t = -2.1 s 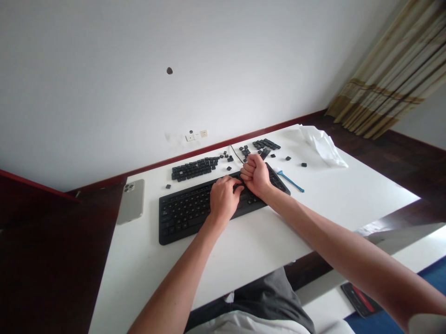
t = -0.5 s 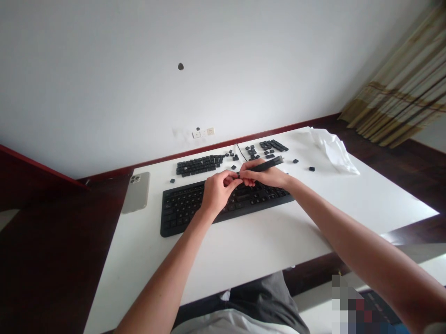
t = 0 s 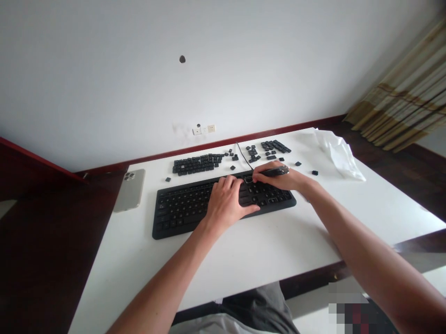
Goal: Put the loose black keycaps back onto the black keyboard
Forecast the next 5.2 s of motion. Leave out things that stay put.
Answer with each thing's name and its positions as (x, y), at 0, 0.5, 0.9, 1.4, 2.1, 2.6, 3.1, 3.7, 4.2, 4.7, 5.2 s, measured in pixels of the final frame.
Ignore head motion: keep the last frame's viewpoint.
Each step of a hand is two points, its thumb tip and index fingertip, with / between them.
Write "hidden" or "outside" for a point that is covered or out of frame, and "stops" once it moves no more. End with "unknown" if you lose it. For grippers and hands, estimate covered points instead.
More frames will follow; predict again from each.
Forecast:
dark keycap puller tool: (273, 172) (268, 173) (260, 177) (252, 176) (251, 179) (247, 184) (241, 175) (251, 178) (249, 176) (254, 176) (250, 173)
left hand: (256, 207)/(244, 184) (243, 189)/(244, 187) (243, 189)/(245, 188) (245, 189)/(245, 188) (243, 188)/(248, 187) (242, 189)/(244, 188) (243, 188)/(247, 190) (244, 190)/(246, 186) (243, 187)/(246, 189) (245, 189)/(245, 187) (253, 191)/(247, 189)
right hand: (255, 177)/(255, 183) (254, 182)/(256, 189) (255, 184)/(255, 188) (252, 184)/(257, 188) (254, 189)/(255, 194) (255, 192)/(253, 194) (249, 185)/(251, 184) (254, 184)/(255, 187) (254, 184)/(253, 191) (252, 179)/(251, 181) (251, 176)/(243, 169)

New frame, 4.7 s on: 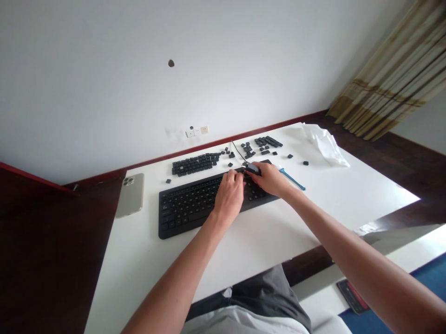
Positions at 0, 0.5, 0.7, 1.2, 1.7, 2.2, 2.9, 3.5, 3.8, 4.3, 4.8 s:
dark keycap puller tool: (252, 169) (248, 167) (245, 169) (244, 169) (245, 168) (251, 164) (333, 180) (307, 176) stops
left hand: (244, 183)/(244, 181) (252, 183)/(246, 182) (243, 179)/(245, 180) (242, 178)/(243, 179) (242, 179)/(243, 179) (239, 184)/(244, 182) (221, 177)/(224, 177) (222, 178)/(222, 171) (214, 170)/(215, 164) (224, 174)/(223, 171) (228, 175)/(228, 169)
right hand: (250, 172)/(249, 175) (248, 170)/(240, 164) (247, 172)/(239, 167) (247, 172)/(239, 167) (246, 170)/(241, 165) (250, 168)/(242, 163) (320, 183)/(327, 184) (230, 182)/(226, 178) (222, 176)/(225, 174) (229, 173)/(230, 173) (233, 177)/(232, 174)

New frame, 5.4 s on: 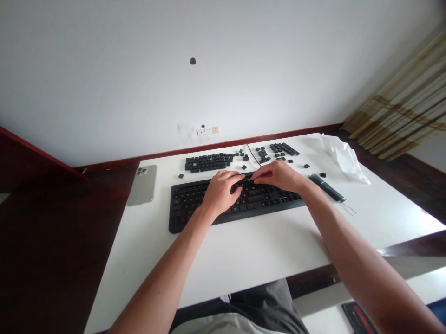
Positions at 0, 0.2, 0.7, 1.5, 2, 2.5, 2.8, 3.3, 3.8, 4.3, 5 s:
black keycap: (249, 178) (250, 179) (250, 180) (252, 175) (250, 155) (246, 159) hidden hidden hidden hidden hidden
left hand: (241, 187)/(247, 177) (241, 188)/(249, 178) (241, 189)/(250, 182) (242, 188)/(250, 177) (240, 186)/(248, 178) (237, 184)/(246, 176) (234, 182)/(243, 174) (234, 183)/(243, 173) (239, 186)/(247, 176) (242, 189)/(254, 187) (240, 188)/(253, 183)
right hand: (256, 181)/(253, 181) (256, 181)/(252, 182) (257, 180)/(253, 185) (258, 175)/(255, 176) (253, 156)/(249, 155) (248, 161)/(245, 160) (251, 162)/(248, 163) (259, 178)/(254, 173) (259, 185)/(256, 181) (257, 187)/(256, 186) (259, 186)/(256, 188)

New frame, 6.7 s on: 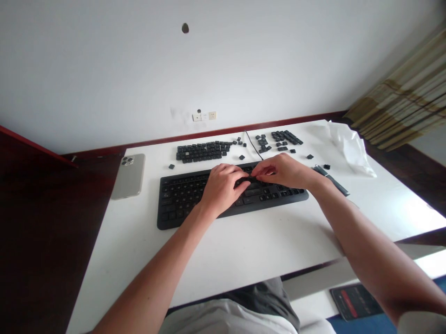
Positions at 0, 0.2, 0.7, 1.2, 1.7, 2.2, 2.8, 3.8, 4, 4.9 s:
left hand: (249, 183)/(250, 178) (250, 184)/(249, 181) (251, 184)/(252, 184) (234, 173)/(243, 170) (237, 178)/(247, 175) (237, 181)/(251, 178) (245, 186)/(250, 185) (206, 243)/(211, 216) (190, 249)/(195, 221) (199, 240)/(203, 215)
right hand: (260, 179)/(254, 179) (260, 180)/(254, 181) (259, 185)/(257, 185) (260, 175)/(257, 172) (259, 178)/(252, 179) (262, 178)/(256, 186) (260, 185)/(253, 189) (271, 174)/(263, 171) (265, 196)/(258, 193) (232, 231)/(220, 214)

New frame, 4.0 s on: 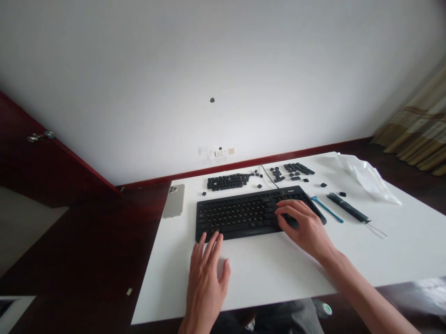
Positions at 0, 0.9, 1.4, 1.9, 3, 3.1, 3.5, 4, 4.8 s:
left hand: (222, 261)/(226, 234) (229, 254)/(231, 232) (233, 259)/(238, 256) (223, 249)/(213, 222) (199, 235)/(190, 217) (200, 237)/(195, 219) (199, 242)/(206, 233) (203, 242)/(209, 231) (208, 230)/(205, 216)
right hand: (281, 217)/(275, 214) (256, 248)/(245, 231) (249, 249)/(240, 241) (254, 241)/(247, 228) (273, 230)/(265, 213) (272, 235)/(263, 227) (272, 233)/(262, 223) (274, 223)/(268, 214) (291, 210)/(287, 206)

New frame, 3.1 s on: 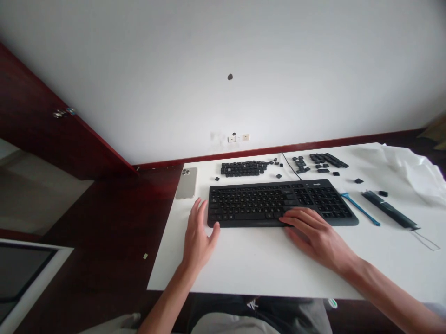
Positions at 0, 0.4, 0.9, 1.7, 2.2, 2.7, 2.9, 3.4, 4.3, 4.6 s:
left hand: (212, 222)/(208, 203) (211, 226)/(218, 218) (215, 226)/(221, 217) (221, 216)/(218, 201) (210, 158)/(213, 160) (206, 159)/(211, 164) (206, 160)/(211, 166) (207, 159)/(211, 165) stops
right hand: (291, 229)/(281, 220) (291, 227)/(280, 215) (295, 217)/(288, 206) (317, 204)/(311, 200) (323, 199)/(320, 193) (247, 180)/(243, 176) (236, 169)/(230, 170) (231, 171)/(226, 172) (224, 174)/(225, 174) (225, 176)/(224, 177)

